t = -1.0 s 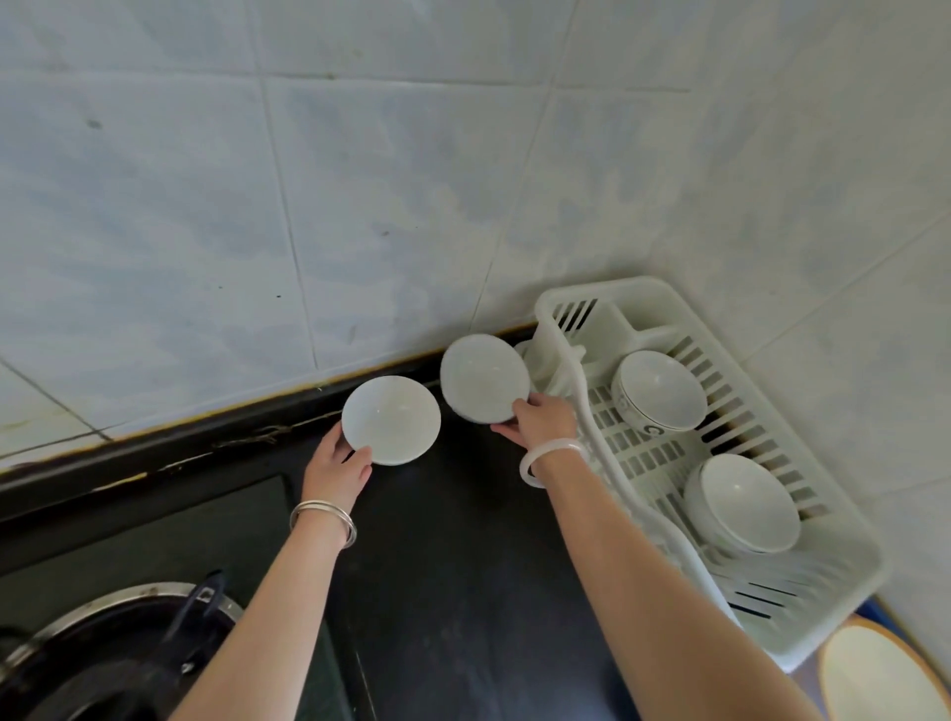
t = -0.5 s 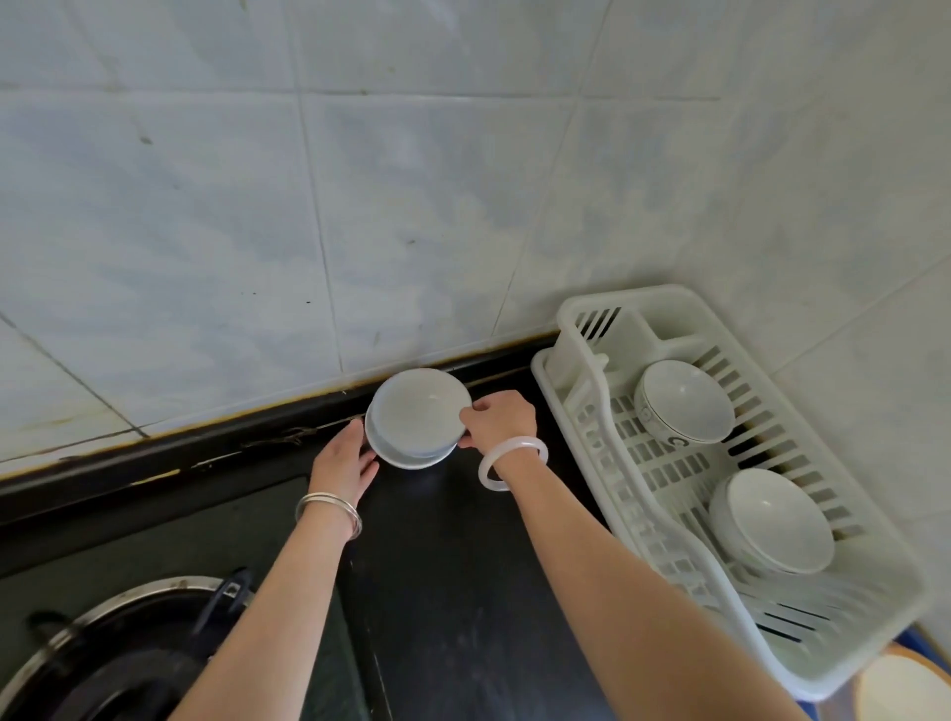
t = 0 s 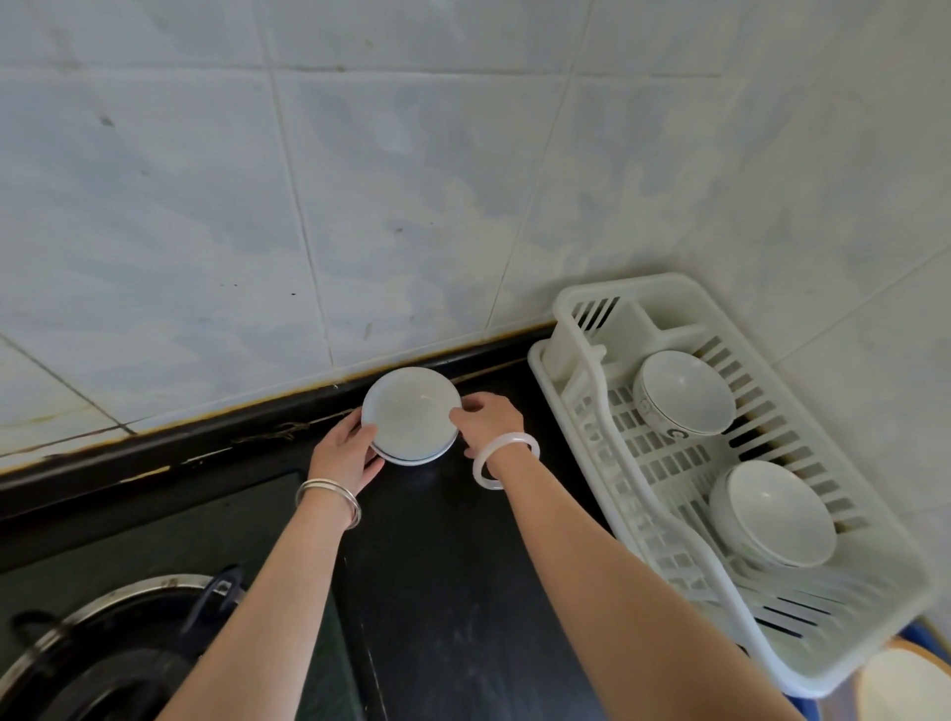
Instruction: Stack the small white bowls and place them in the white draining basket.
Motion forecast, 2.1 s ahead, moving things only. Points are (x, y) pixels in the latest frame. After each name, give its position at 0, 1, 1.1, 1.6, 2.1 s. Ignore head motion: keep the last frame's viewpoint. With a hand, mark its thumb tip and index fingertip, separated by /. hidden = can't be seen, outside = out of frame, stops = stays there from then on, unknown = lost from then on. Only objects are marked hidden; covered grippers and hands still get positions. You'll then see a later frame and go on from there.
small white bowl: (412, 412) (694, 423) (707, 435) (689, 468) (677, 468)
small white bowl: (410, 428) (689, 436) (700, 446) (683, 476) (673, 476)
left hand: (373, 427)/(364, 406) (650, 407)/(646, 391) (666, 414)/(661, 400) (651, 437)/(657, 428) (660, 439)/(648, 430)
right hand: (453, 414)/(455, 404) (736, 462)/(727, 442) (739, 478)/(732, 463) (702, 514)/(701, 514) (708, 502)/(707, 501)

